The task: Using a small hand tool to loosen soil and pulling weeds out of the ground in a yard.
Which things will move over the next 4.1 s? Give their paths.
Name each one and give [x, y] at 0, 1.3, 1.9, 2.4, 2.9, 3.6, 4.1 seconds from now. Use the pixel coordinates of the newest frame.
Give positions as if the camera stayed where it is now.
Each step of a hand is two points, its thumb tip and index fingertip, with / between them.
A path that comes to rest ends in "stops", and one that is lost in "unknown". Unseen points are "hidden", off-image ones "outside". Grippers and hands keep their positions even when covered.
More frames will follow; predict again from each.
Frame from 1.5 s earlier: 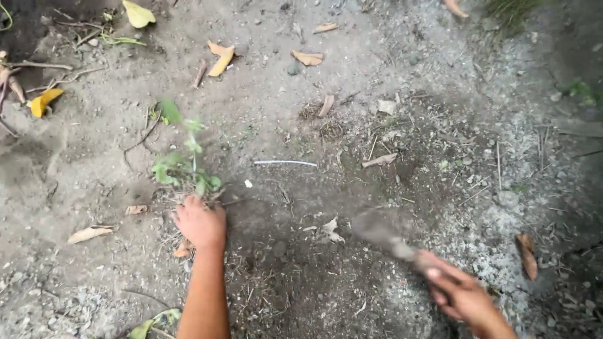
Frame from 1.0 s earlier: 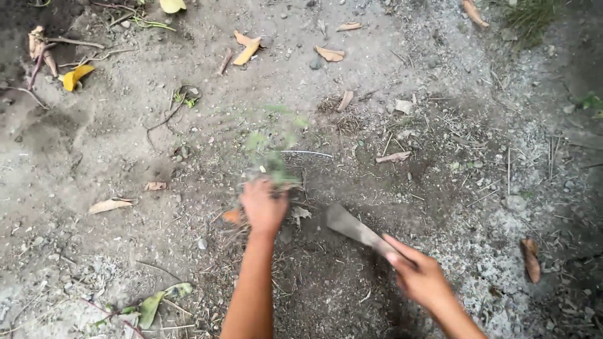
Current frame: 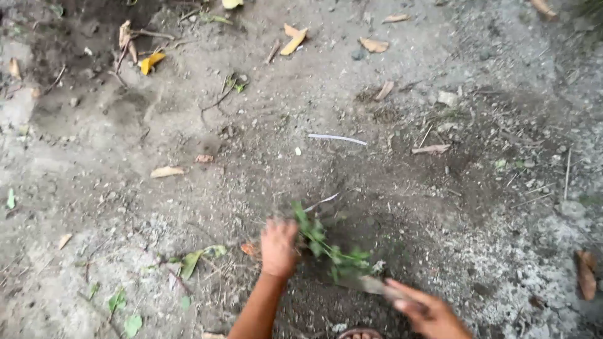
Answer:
metal hand trowel: [377, 286] hidden hidden [425, 163] [430, 165] [397, 126] [415, 108]
bunch of leafy weeds and debris: [316, 240] [345, 215] [229, 118] [342, 105] [330, 108] [334, 99] [345, 113]
left hand: [287, 243]/[290, 227] [333, 236]/[329, 217] [235, 144]/[226, 148] [362, 109]/[350, 108] [352, 93]/[344, 83] [357, 87]/[346, 70] [366, 102]/[361, 106]

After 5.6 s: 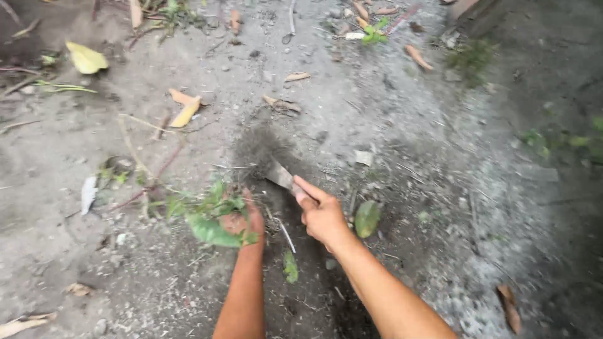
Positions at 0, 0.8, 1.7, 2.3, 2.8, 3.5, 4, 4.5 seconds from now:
metal hand trowel: [286, 181] [375, 255] [448, 250] outside [546, 275] [493, 228] [443, 269] [477, 216]
bunch of leafy weeds and debris: [217, 212] [351, 163] [334, 151] [392, 286] [396, 287] [388, 280] [373, 279] [324, 242]
left hand: [249, 192]/[231, 194] [361, 184]/[356, 168] [361, 159]/[343, 150] [385, 299]/[394, 274] [368, 278]/[398, 279] [370, 275]/[393, 273] [349, 270]/[376, 263] [301, 258]/[325, 225]
right hand: [304, 200]/[302, 183] [406, 298]/[398, 268] [469, 284]/[468, 257] outside [579, 309]/[574, 288] [529, 261]/[525, 244] [477, 306]/[468, 273] [483, 258]/[493, 231]

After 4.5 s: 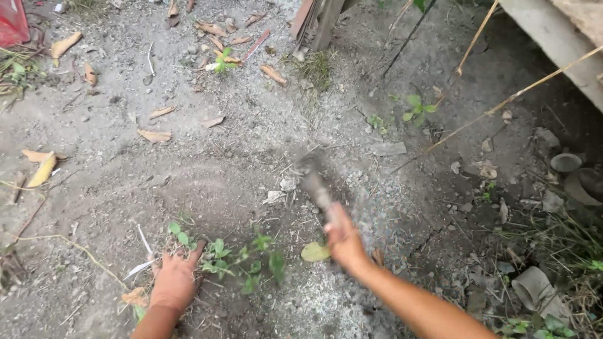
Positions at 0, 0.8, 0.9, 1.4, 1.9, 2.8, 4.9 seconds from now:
metal hand trowel: [320, 193] [287, 235] [304, 219] [292, 192] [285, 189] [262, 222] outside
bunch of leafy weeds and debris: [203, 256] [206, 250] [207, 251] [207, 251] [205, 250] [210, 255] outside
right hand: [331, 227]/[337, 202] [309, 275]/[314, 241] [328, 245]/[331, 217] [315, 216]/[315, 193] [307, 217]/[309, 191] [295, 235]/[291, 211] outside

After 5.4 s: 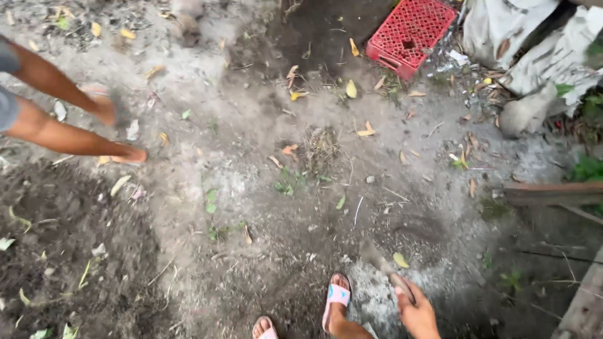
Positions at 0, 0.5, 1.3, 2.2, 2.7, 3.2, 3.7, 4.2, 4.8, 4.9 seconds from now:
metal hand trowel: [384, 266] [455, 263] [489, 194] [467, 175] [457, 178] [454, 167] [464, 210] [483, 226] [487, 222] [481, 228]
small bright green weed: [459, 162] [459, 162] [459, 162] [467, 158] [460, 149] [452, 140] hidden hidden hidden hidden
right hand: [399, 287]/[404, 281] [458, 268]/[458, 269] [495, 204]/[495, 208] [466, 177]/[470, 177] [459, 188]/[460, 187] [455, 178]/[456, 175] [460, 217]/[462, 219] [479, 232]/[480, 236] [482, 226]/[485, 231] [474, 235]/[475, 238]

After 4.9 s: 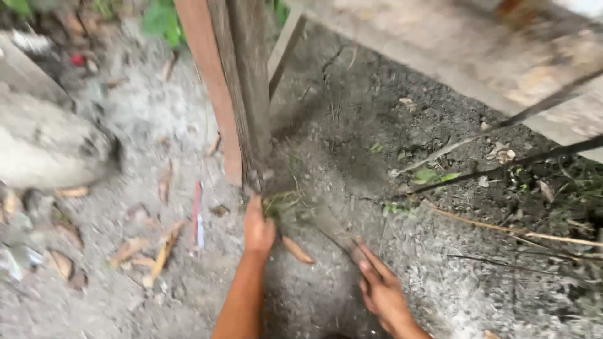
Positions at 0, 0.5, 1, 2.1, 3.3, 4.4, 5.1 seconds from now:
metal hand trowel: [337, 234] [323, 234] [329, 258] [278, 234] hidden [430, 256] [415, 190]
clump of long green grass: [281, 204] [259, 204] [229, 217] [220, 213] hidden hidden hidden
handful of small leafy sprouts: [396, 206] [396, 206] [396, 206] [396, 206] [407, 215] [311, 161] [305, 196]
left hand: [265, 219]/[262, 191] [245, 221]/[248, 204] [228, 234]/[203, 214] [226, 223]/[220, 205] [388, 220]/[400, 217] [312, 173]/[307, 161] [301, 198]/[301, 202]
right hand: [362, 262]/[362, 245] [347, 255]/[340, 235] [355, 279]/[352, 258] [301, 252]/[298, 235] unknown

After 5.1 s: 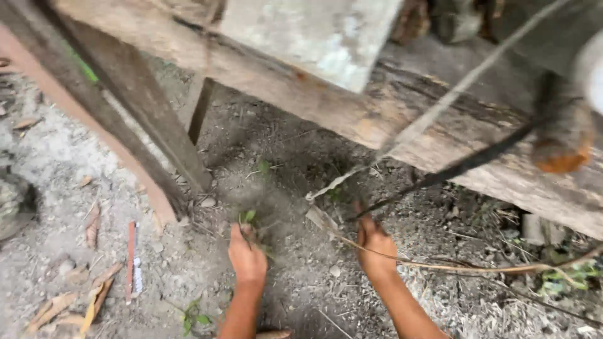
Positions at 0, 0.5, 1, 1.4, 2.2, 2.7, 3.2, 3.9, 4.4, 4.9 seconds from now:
metal hand trowel: [358, 205] [316, 203] [186, 319] outside outside outside outside outside outside hidden
handful of small leafy sprouts: [250, 226] [214, 247] outside outside outside outside outside outside outside outside
left hand: [245, 228]/[247, 232] [249, 257]/[242, 238] outside outside outside outside outside outside outside outside
right hand: [364, 230]/[360, 222] [328, 243]/[328, 220] unknown

